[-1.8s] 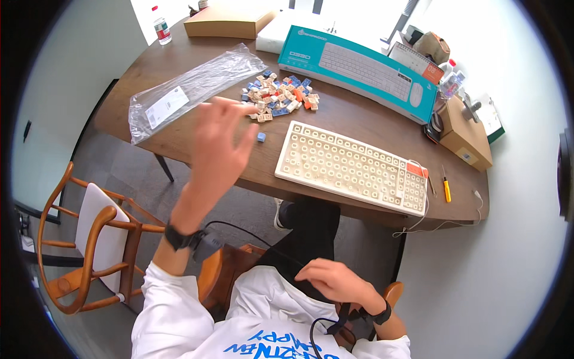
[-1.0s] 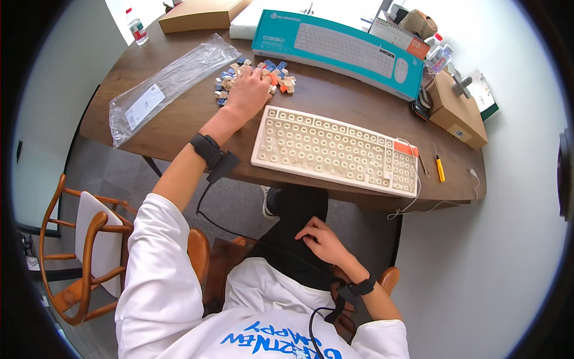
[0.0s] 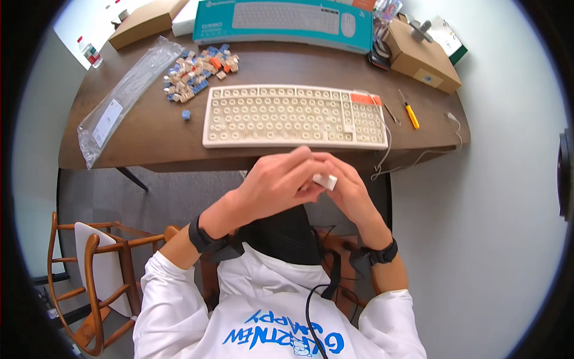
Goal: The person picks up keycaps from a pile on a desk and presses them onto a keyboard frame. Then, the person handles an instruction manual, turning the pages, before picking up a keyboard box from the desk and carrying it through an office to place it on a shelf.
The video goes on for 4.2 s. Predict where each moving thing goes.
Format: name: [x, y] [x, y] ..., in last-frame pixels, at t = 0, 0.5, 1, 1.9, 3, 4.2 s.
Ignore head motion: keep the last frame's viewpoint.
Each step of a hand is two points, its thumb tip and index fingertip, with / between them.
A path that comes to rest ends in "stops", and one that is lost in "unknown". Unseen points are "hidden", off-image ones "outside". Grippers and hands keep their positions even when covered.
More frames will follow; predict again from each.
wide white keycap: [325, 181] [347, 166] [360, 145] [363, 133] stops
left hand: [315, 180]/[321, 169] [338, 163]/[355, 154] [349, 153]/[354, 137] [356, 138]/[356, 130] [355, 138]/[352, 137] [357, 136]/[358, 128]
right hand: [329, 159]/[305, 155] [358, 156]/[352, 143] [365, 154]/[370, 139] [369, 138]/[368, 130] [367, 140]/[367, 135] [398, 142]/[390, 133]

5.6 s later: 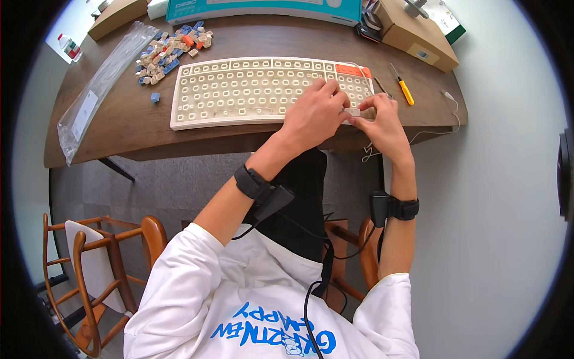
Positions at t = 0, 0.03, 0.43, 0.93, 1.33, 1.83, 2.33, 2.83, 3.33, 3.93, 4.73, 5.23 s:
left hand: [347, 114]/[343, 106] [347, 114]/[342, 105] [349, 113]/[342, 104] [350, 113]/[342, 104] [350, 111]/[343, 103] [349, 110]/[343, 103] [344, 109]/[344, 102] [344, 112]/[344, 104] [345, 111]/[344, 107] [342, 111]/[345, 106] [342, 111]/[348, 107] [208, 34]/[210, 20]
right hand: [351, 121]/[362, 109] [351, 120]/[362, 109] [356, 116]/[362, 109] [354, 115]/[363, 110] [355, 108]/[362, 106] [355, 107]/[357, 99] [359, 116]/[357, 105] [359, 114]/[355, 106] [360, 115]/[356, 108] [361, 121]/[356, 113] [360, 122]/[356, 114] [361, 128]/[357, 112]

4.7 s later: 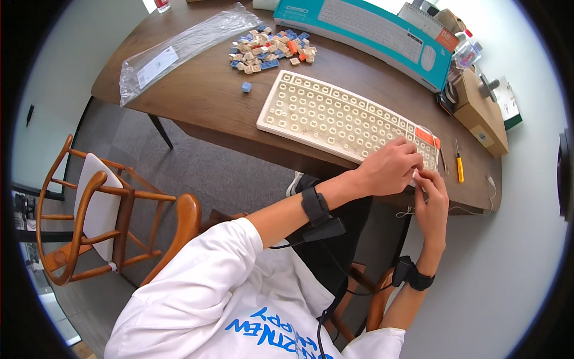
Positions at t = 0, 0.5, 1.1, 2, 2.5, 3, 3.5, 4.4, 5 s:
small white keycap: hidden hidden hidden [320, 110] [316, 116] [360, 182] [369, 188] [418, 150] [416, 149]
left hand: [410, 170]/[416, 169] [315, 50]/[320, 37] [309, 51]/[307, 47] [318, 100]/[321, 105] [314, 116]/[317, 112] [355, 185]/[366, 174] [367, 193]/[366, 184] [301, 106]/[305, 103] [299, 109]/[303, 107]
right hand: [419, 185]/[419, 177] [419, 190]/[420, 176] [416, 199]/[418, 176] [415, 200]/[418, 177] [414, 200]/[418, 177] [400, 201]/[405, 177] [373, 200]/[378, 188] [417, 154]/[419, 147] [419, 155]/[419, 146]

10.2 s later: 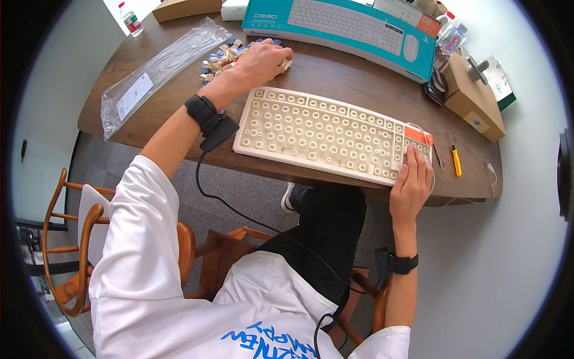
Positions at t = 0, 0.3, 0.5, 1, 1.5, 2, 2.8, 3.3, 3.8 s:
small white keycap: [285, 64] [287, 60] [291, 62] [291, 112] [323, 164] [326, 188] [329, 199] [328, 201] [377, 168]
left hand: [282, 65]/[287, 57] [283, 60]/[288, 56] [285, 64]/[291, 61] [293, 116]/[293, 109] [317, 173]/[320, 157] [324, 196]/[335, 169] [321, 207]/[332, 176] [320, 204]/[327, 171] [243, 116]/[253, 110]

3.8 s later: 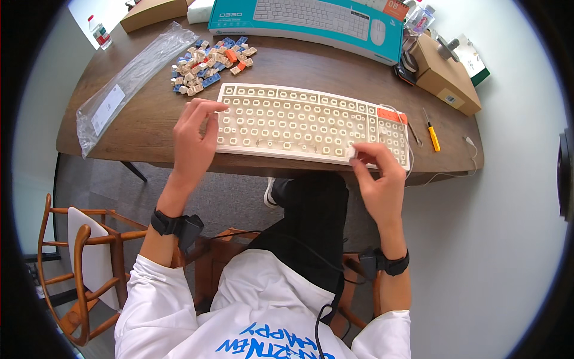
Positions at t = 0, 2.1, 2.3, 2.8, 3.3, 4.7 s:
small white keycap: [353, 152] [334, 124] [334, 123] [344, 116] [369, 109] [347, 111]
right hand: [354, 161]/[358, 148] [337, 132]/[340, 120] [338, 130]/[342, 119] [348, 123]/[349, 112] [371, 116]/[371, 109] [351, 118]/[354, 109]

